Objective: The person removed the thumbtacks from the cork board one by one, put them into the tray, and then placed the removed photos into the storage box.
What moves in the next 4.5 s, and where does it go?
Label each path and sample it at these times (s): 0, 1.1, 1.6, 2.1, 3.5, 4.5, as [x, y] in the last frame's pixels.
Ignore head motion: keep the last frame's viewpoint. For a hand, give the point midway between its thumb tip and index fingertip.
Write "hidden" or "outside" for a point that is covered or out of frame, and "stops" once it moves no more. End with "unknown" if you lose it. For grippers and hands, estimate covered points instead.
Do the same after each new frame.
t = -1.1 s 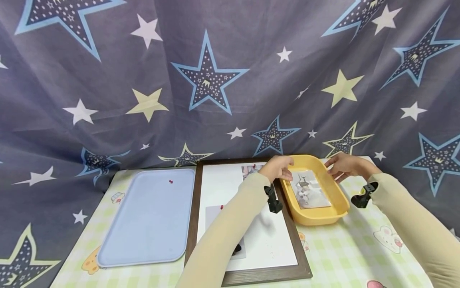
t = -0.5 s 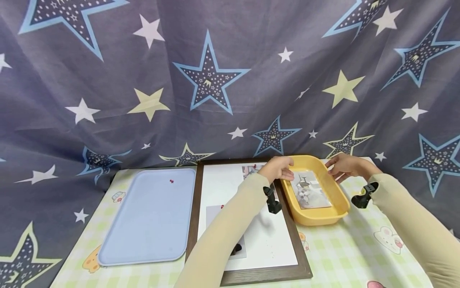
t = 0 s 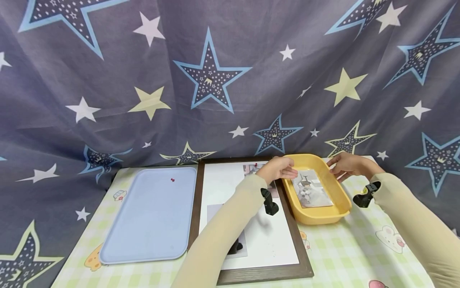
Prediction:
left hand: [286, 167] [271, 159] [256, 157] [245, 161] [237, 166] [241, 166]

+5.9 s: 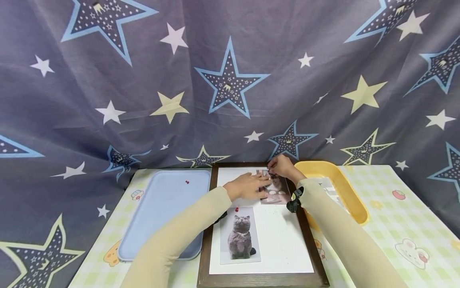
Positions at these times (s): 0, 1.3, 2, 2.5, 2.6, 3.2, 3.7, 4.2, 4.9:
left hand: [264, 187] [265, 187] [261, 169] [264, 170] stops
right hand: [263, 169] [265, 174] [268, 188] [267, 191] [267, 191] [267, 192] [267, 192] [267, 192] [264, 190]

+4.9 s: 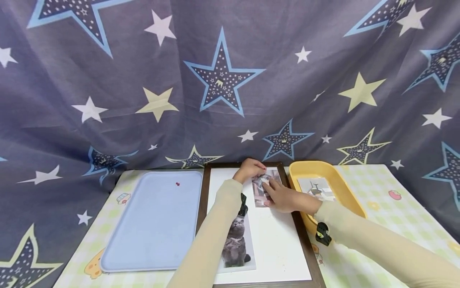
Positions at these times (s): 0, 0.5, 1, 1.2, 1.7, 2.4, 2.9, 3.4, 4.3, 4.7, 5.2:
red thumbtack: [265, 170] [265, 169] [265, 170] [265, 169] [266, 170] [266, 169] [265, 169] [265, 169] [265, 165] [264, 160] [251, 153]
left hand: [259, 171] [260, 170] [259, 171] [259, 171] [259, 171] [259, 171] [260, 170] [260, 170] [260, 164] [259, 159] [245, 153]

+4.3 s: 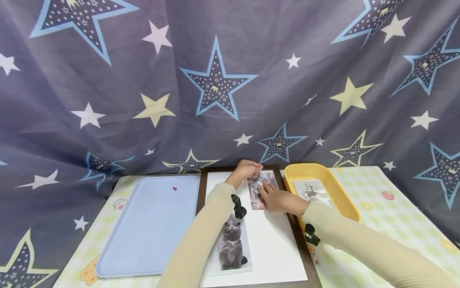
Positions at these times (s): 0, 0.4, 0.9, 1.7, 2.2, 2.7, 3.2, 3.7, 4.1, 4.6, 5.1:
red thumbtack: [261, 168] [260, 162] [246, 156] [203, 161] [185, 166] [178, 171] [172, 177] [165, 181] [162, 185] [159, 188] [159, 189]
left hand: [256, 167] [254, 162] [240, 156] [198, 161] [180, 166] [173, 171] [168, 176] [162, 180] [159, 185] [156, 188] [155, 190]

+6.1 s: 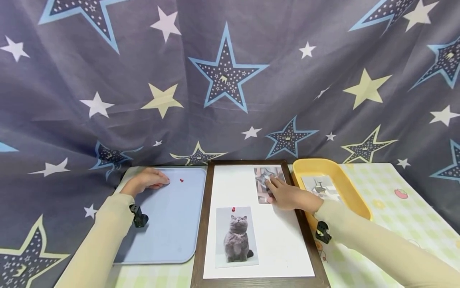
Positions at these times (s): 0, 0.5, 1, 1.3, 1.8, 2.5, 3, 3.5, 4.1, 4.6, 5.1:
left hand: [164, 182] [167, 170] [207, 158] [226, 159] [240, 162] [247, 163] [247, 164] [249, 167] [252, 170] [251, 176] [253, 179]

